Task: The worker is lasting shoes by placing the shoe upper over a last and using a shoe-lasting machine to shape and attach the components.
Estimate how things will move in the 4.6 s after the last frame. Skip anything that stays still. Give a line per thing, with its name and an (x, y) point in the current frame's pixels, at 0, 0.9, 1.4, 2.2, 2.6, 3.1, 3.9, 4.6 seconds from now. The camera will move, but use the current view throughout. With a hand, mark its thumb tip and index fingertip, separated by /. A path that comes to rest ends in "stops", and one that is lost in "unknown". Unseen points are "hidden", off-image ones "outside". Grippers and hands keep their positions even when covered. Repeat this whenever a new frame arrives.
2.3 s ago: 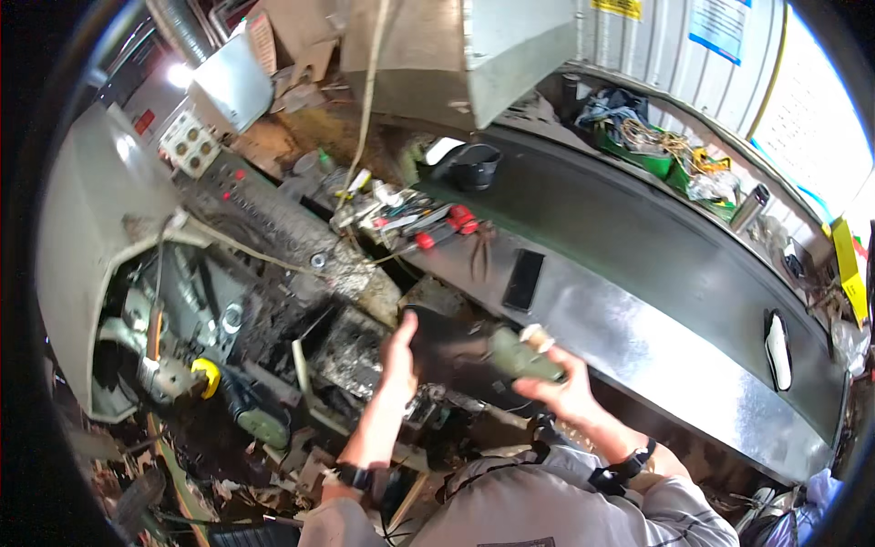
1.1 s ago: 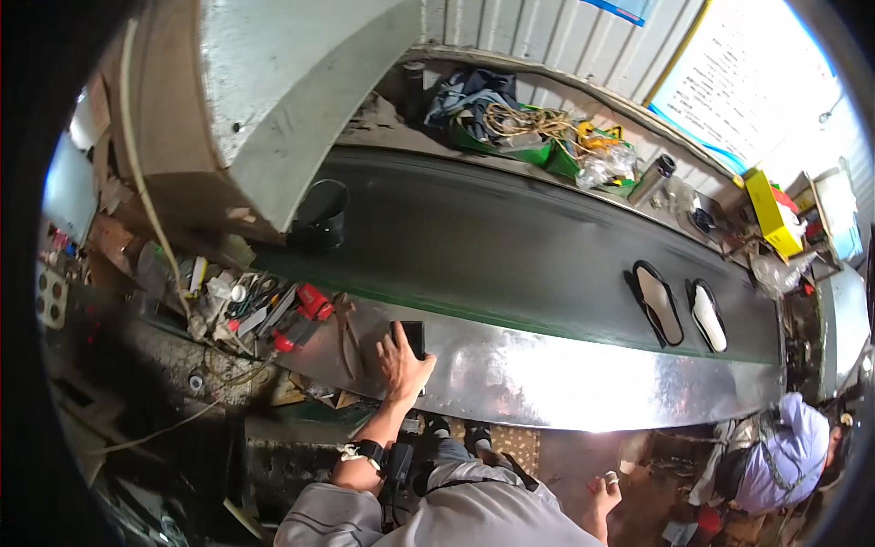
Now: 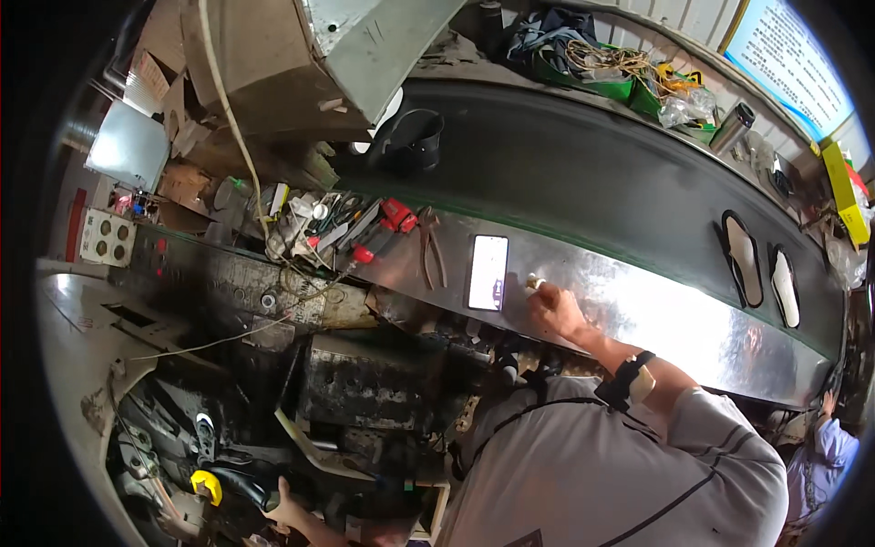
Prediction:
black shoe on last with white insole: (249, 490) (569, 315) (705, 213) (724, 229) stops
black leather loafer upper: (412, 141) (412, 141) (412, 141) (412, 141) (434, 141) (557, 214) (654, 279) (585, 301)
green shoe last with white insole: (387, 112) (387, 112) (387, 112) (387, 112) (387, 112) (402, 112) (564, 211) (613, 346)
left hand: (279, 481)/(261, 496) (496, 336)/(513, 335) (460, 391)/(454, 382) (506, 269)/(476, 236) (451, 186)/(426, 152) (397, 146)/(377, 134) (542, 274)/(561, 258) (574, 243)/(575, 249)
right hand: (537, 301)/(536, 297) (631, 239)/(631, 216) (702, 239)/(712, 238) (605, 352)/(608, 334) (614, 305)/(624, 290) (605, 254)/(615, 253) (682, 334)/(670, 320) (590, 387)/(595, 371)

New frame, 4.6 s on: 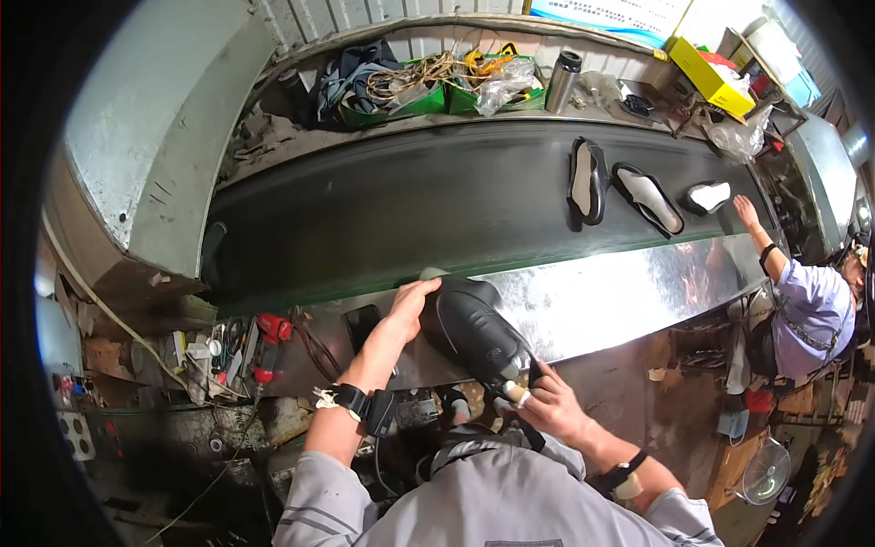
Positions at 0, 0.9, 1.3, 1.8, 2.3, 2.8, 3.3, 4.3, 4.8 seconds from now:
black leather loafer upper: (473, 332) (497, 344) (427, 448) outside outside outside outside outside outside
green shoe last with white insole: (511, 369) (533, 387) (497, 475) outside outside outside outside outside outside
left hand: (443, 280)/(448, 283) (466, 302)/(446, 305) (384, 362)/(371, 370) outside outside outside outside outside outside
right hand: (522, 404)/(517, 390) (532, 410)/(534, 365) (462, 381)/(454, 353) outside outside outside outside outside (323, 444)/(314, 421)

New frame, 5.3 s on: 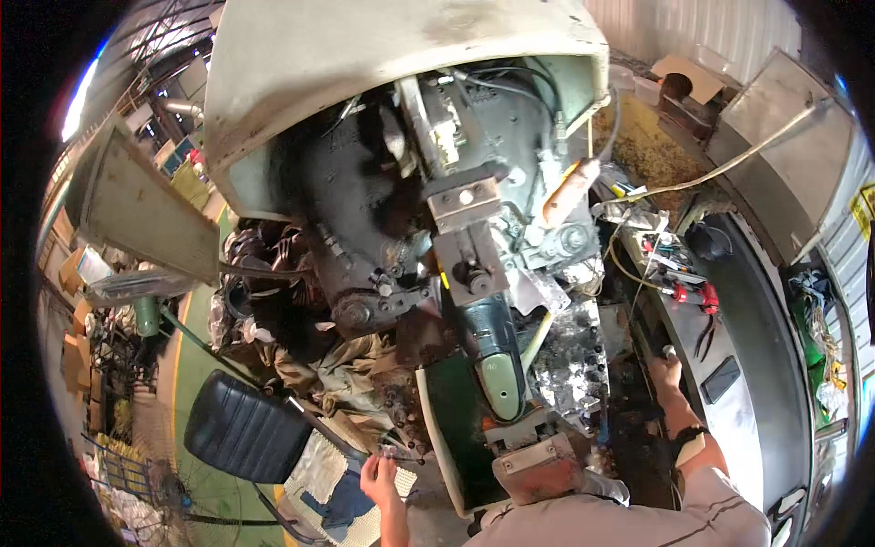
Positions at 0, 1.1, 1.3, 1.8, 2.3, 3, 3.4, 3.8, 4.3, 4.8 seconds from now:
black leather loafer upper: (708, 242) (708, 242) (708, 242) (720, 276) (754, 400) (744, 458) (757, 474) (733, 446) (719, 450) (713, 460)
green shoe last with white insole: hidden hidden hidden hidden hidden (771, 348) (746, 435) (726, 479) (709, 484) (702, 495)
left hand: (381, 459)/(375, 456) (705, 403)/(713, 379) (722, 345)/(724, 318) (738, 286)/(735, 282) (686, 240)/(679, 219) (750, 356)/(765, 358) (713, 483)/(722, 486) (759, 412)/(753, 416) (742, 409)/(736, 405) (738, 434)/(732, 416)
right hand: (656, 359)/(658, 354) (704, 464)/(720, 449) (709, 490)/(716, 478) (765, 418)/(761, 420) (765, 429)/(764, 433) (744, 498)/(740, 484) (748, 514)/(744, 505) (712, 492)/(723, 482) (702, 487)/(730, 482) (694, 498)/(719, 491)

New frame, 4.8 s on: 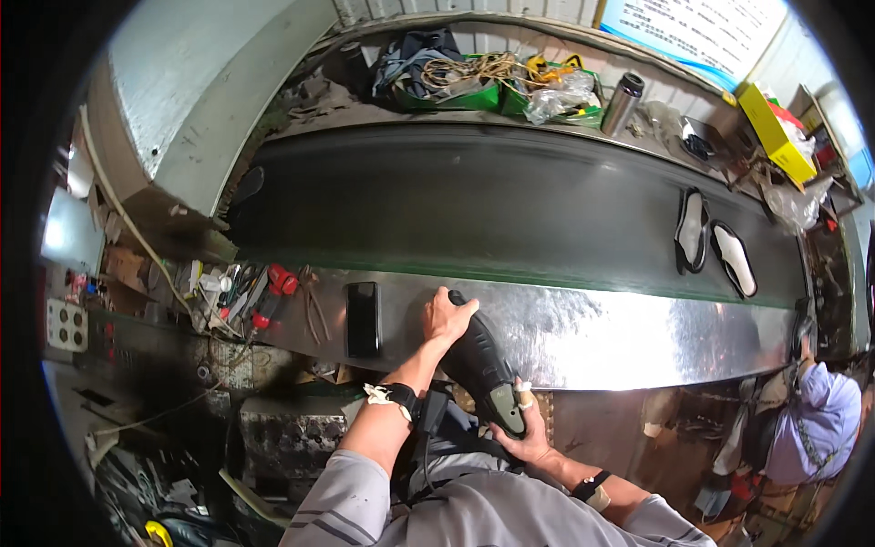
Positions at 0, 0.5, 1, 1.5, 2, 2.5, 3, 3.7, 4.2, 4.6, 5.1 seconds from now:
black leather loafer upper: (480, 358) (378, 429) outside outside outside (208, 545) (215, 542) (212, 543) (212, 544) (215, 541) (218, 542)
green shoe last with white insole: (506, 408) (455, 470) outside outside outside outside stops
left hand: (473, 304)/(449, 296) (364, 342)/(351, 342) (220, 541)/outside outside outside (235, 541)/(236, 534) (239, 540)/(239, 530) (234, 540)/(232, 526) (232, 542)/(230, 530) (233, 540)/(234, 529) (279, 536)/(282, 538)
right hand: (496, 426)/(518, 385) (428, 380)/(431, 354) (270, 507)/(263, 493) (230, 531)/(226, 518) (210, 514)/(212, 503) (219, 508)/(221, 494) (224, 509)/(225, 486) (218, 510)/(218, 487) (220, 514)/(221, 494) (221, 513)/(221, 489) (222, 489)/(222, 469)

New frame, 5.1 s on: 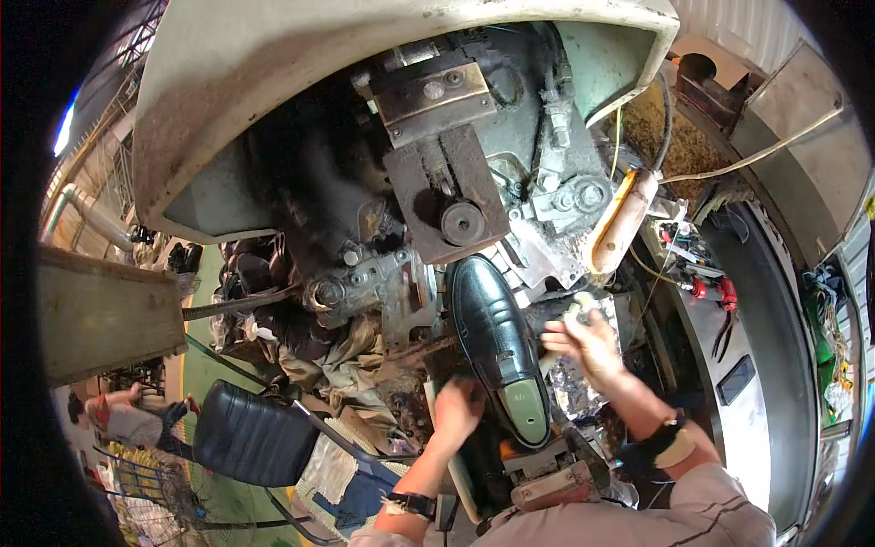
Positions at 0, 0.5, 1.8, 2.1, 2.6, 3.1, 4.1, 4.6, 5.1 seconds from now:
black leather loafer upper: hidden hidden (738, 445) (763, 433) (779, 494) (783, 500) stops
green shoe last with white insole: hidden hidden (750, 489) (779, 446) (779, 494) (783, 500) stops
black leather loafer upper: (731, 224) (731, 224) (731, 224) (731, 224) (731, 224) (731, 224) (738, 386) (748, 445) (763, 461)
green shoe last with white insole: hidden hidden hidden hidden hidden hidden hidden (775, 315) (760, 423)
left hand: (483, 389)/(472, 389) (514, 443)/(514, 417) (696, 373)/(685, 361) (720, 407)/(711, 395) (678, 399)/(684, 383) (741, 287)/(747, 268) (713, 229)/(705, 214) (755, 328)/(768, 324) (730, 472)/(739, 476)
right hand: (569, 317)/(571, 302) (622, 345)/(640, 327) (689, 496)/(729, 452) (761, 459)/(761, 447) (778, 516)/(778, 523) (734, 466)/(740, 464) (775, 412)/(771, 406) (764, 475)/(758, 472) (768, 503)/(765, 492)

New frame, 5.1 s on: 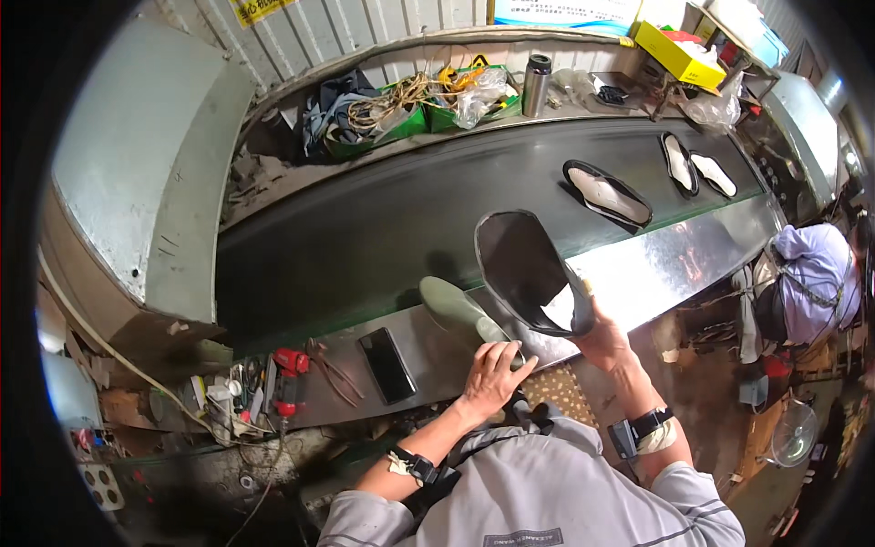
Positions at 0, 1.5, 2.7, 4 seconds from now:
black leather loafer upper: (530, 272) (495, 359) outside outside
green shoe last with white insole: (462, 316) (545, 391) outside outside
left hand: (518, 374)/(528, 363) (462, 319)/(451, 326) outside outside
right hand: (597, 295)/(579, 286) (549, 410)/(541, 363) outside outside

